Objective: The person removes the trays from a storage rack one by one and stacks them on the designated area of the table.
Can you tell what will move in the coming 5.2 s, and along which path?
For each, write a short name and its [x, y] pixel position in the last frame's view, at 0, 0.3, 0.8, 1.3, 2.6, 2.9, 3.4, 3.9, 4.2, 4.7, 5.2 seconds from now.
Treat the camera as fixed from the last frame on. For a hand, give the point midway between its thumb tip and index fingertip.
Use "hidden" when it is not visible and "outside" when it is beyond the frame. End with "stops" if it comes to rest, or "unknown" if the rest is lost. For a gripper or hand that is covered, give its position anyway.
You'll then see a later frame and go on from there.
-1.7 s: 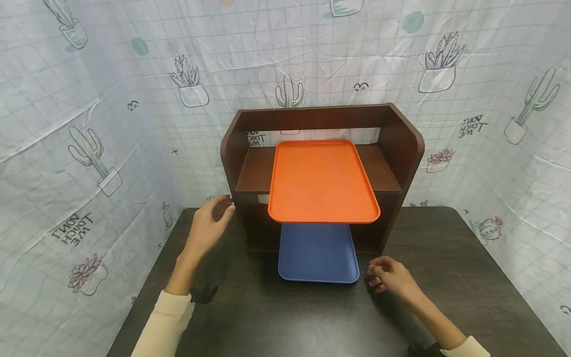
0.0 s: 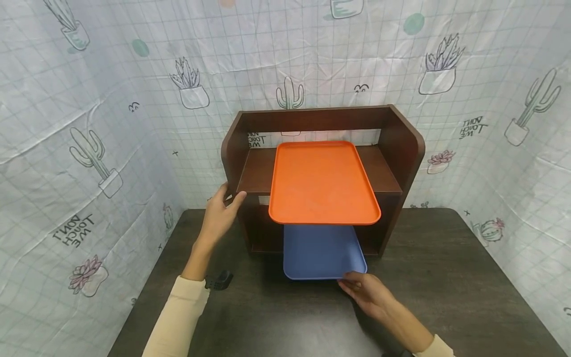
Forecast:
blue tray: [321, 239] [325, 238] [328, 237] [331, 235] [329, 242] [327, 247] [325, 256] [325, 265] [325, 272] [325, 282] [324, 295]
right hand: [353, 272] [353, 264] [359, 258] [363, 256] [382, 251] [382, 251] [382, 249] [383, 250] [381, 255] [376, 265] [373, 277]

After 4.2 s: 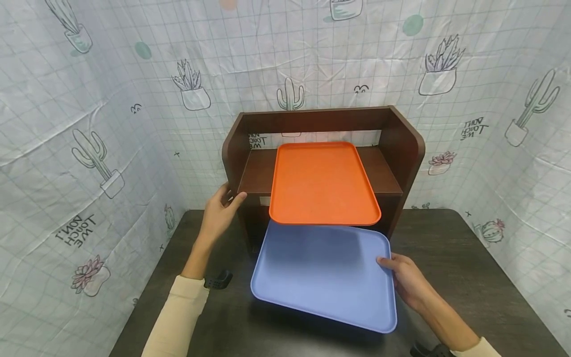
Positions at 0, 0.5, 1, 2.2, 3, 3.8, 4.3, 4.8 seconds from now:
blue tray: [325, 274] [325, 285] [323, 297] [321, 308] stops
right hand: [382, 257] [377, 268] [374, 280] [376, 287] [383, 290] [376, 265] [363, 239] [362, 225]

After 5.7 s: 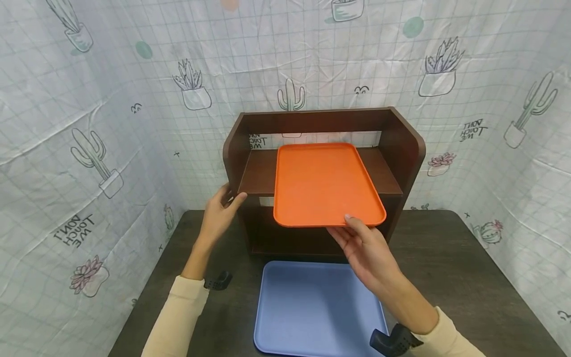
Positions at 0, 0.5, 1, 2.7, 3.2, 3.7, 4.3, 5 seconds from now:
orange tray: [325, 181] [331, 183] [334, 182] hidden hidden hidden [328, 293] [324, 304]
right hand: [354, 208] [362, 206] [370, 204] unknown

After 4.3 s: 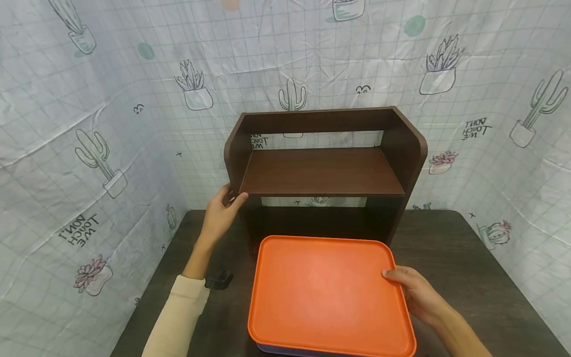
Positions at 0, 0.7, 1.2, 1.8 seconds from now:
orange tray: [329, 293] [325, 303] stops
right hand: [388, 275] [379, 287] [374, 287] [381, 283]

